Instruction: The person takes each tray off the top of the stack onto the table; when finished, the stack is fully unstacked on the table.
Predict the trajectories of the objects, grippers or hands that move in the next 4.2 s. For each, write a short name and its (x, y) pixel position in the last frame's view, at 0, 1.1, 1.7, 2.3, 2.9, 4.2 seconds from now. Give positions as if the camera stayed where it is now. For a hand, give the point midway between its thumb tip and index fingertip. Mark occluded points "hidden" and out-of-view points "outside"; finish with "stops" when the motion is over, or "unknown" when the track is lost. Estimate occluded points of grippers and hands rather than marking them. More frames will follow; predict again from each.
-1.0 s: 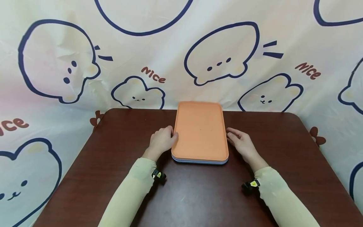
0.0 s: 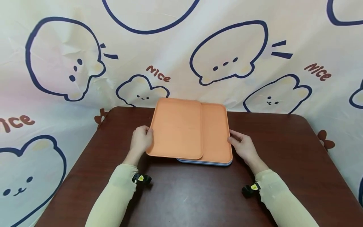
orange tray: (176, 127) (129, 130) stops
orange tray: (211, 133) (211, 133) (211, 133) (211, 133) (206, 129) (182, 130)
left hand: (147, 130) (101, 134) (105, 134) (150, 126) (175, 133) (154, 133)
right hand: (225, 134) (225, 134) (225, 134) (229, 133) (227, 134) (204, 133)

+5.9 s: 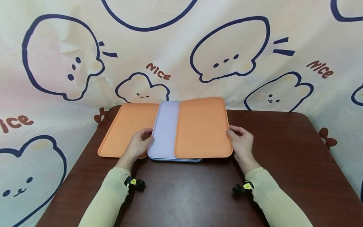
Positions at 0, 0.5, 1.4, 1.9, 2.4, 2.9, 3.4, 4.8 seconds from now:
orange tray: (203, 128) (227, 128) (231, 135) stops
lavender tray: (171, 130) (171, 130) (171, 130) (171, 130) (171, 130) (178, 130) (188, 130) (269, 134)
right hand: (224, 128) (249, 129) (251, 135) (215, 131) (199, 131) (199, 132) (209, 131) (295, 135)

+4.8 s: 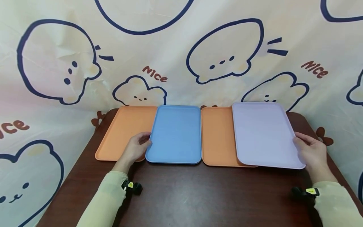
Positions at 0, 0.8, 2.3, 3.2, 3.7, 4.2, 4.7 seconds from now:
lavender tray: (266, 134) (285, 137) (282, 139) stops
blue tray: (176, 134) (176, 134) (176, 134) (176, 134) (175, 134) (177, 133) (186, 133)
right hand: (292, 135) (311, 135) (230, 130) (197, 138) (198, 140) (200, 139) (206, 131)

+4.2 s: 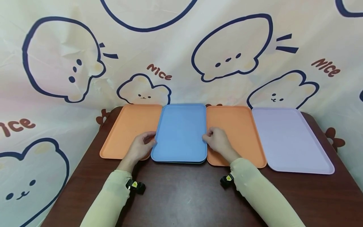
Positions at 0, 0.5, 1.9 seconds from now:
blue tray: (181, 132) (190, 132) (209, 182)
right hand: (204, 138) (211, 131) (223, 151)

